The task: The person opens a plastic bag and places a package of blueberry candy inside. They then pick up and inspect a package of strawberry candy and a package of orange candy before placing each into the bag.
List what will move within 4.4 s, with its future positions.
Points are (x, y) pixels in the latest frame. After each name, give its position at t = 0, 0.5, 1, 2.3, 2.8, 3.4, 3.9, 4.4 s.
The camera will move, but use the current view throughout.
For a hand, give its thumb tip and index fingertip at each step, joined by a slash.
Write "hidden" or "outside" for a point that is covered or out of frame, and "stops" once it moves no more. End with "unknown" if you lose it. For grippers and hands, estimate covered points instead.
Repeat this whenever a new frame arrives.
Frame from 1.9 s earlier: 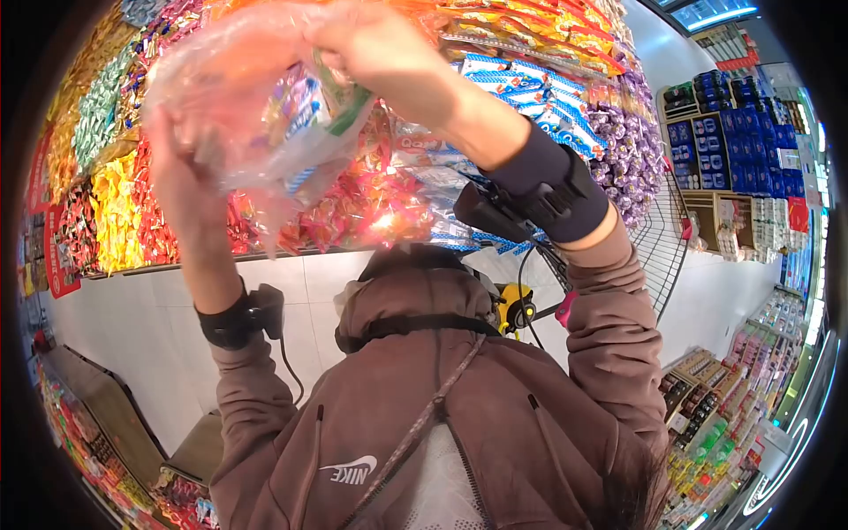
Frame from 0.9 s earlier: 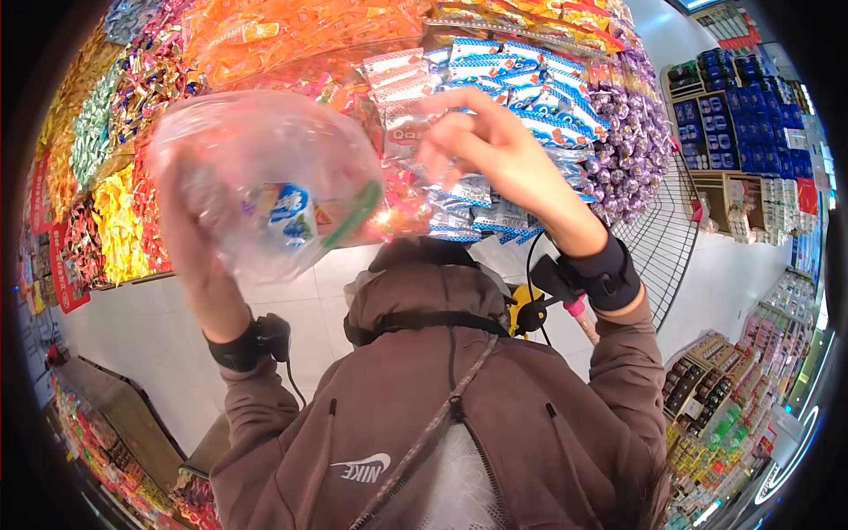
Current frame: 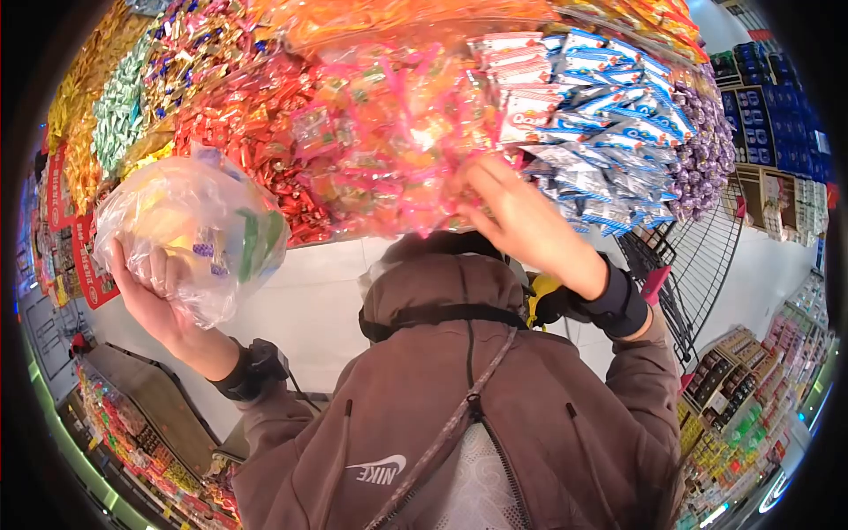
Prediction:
clear plastic bag with candies: (193, 238) (159, 268) (163, 251) (198, 170) stops
pink-edged clear candy packet: hidden hidden (443, 144) (352, 202) (362, 221) (361, 228) (370, 210) (375, 207)
left hand: (119, 246)/(130, 259) (113, 267)/(120, 271) (116, 238)/(123, 248) (291, 234)/(287, 201) (332, 234)/(333, 227) (356, 236)/(342, 208) (360, 218)/(348, 206) (350, 188)/(376, 185)
right hand: (474, 205)/(474, 185) (426, 147)/(418, 120) (433, 147)/(429, 133) (374, 181)/(361, 187) (384, 207)/(365, 215) (378, 236)/(375, 230) (399, 213)/(387, 184) (400, 189)/(398, 187)

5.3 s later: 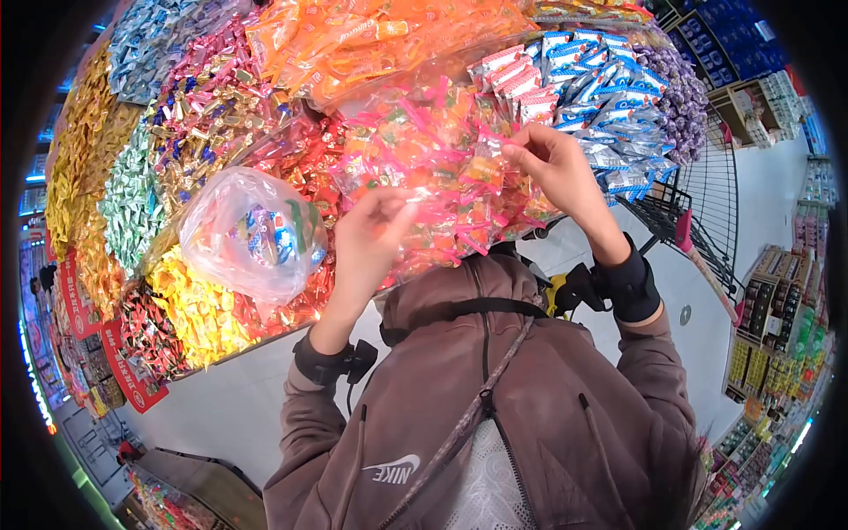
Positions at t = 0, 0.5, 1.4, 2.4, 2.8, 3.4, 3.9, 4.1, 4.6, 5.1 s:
pink-edged clear candy packet: hidden hidden (461, 205) (474, 210) (475, 209) (485, 243) (474, 211) (483, 216) stops
left hand: (410, 208)/(410, 194) (411, 173)/(403, 154) (431, 216)/(433, 221) (452, 230)/(455, 216) (452, 226)/(454, 213) (454, 222)/(456, 216) (424, 215)/(426, 217) (432, 231)/(432, 229) (434, 238)/(434, 237) (434, 240)/(435, 233)
right hand: (508, 154)/(514, 158) (508, 142)/(508, 123) (509, 167)/(481, 184) (504, 174)/(506, 209) (503, 173)/(504, 209) (483, 201)/(496, 219) (510, 200)/(516, 223) (523, 204)/(528, 234) (524, 205)/(523, 237) (522, 203)/(519, 233)

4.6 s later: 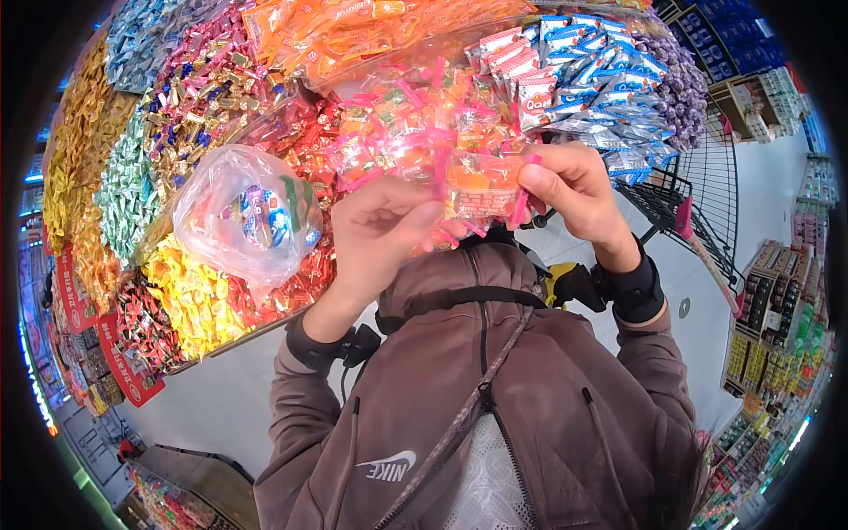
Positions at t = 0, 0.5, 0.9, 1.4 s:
pink-edged clear candy packet: (482, 187) (481, 184) (481, 186) (462, 241)
left hand: (430, 206)/(430, 205) (430, 208)/(431, 201) (430, 209)/(432, 203) (465, 229)/(476, 187)
right hand: (523, 171)/(523, 206) (522, 169)/(519, 202) (520, 170)/(520, 203) (494, 201)/(500, 228)

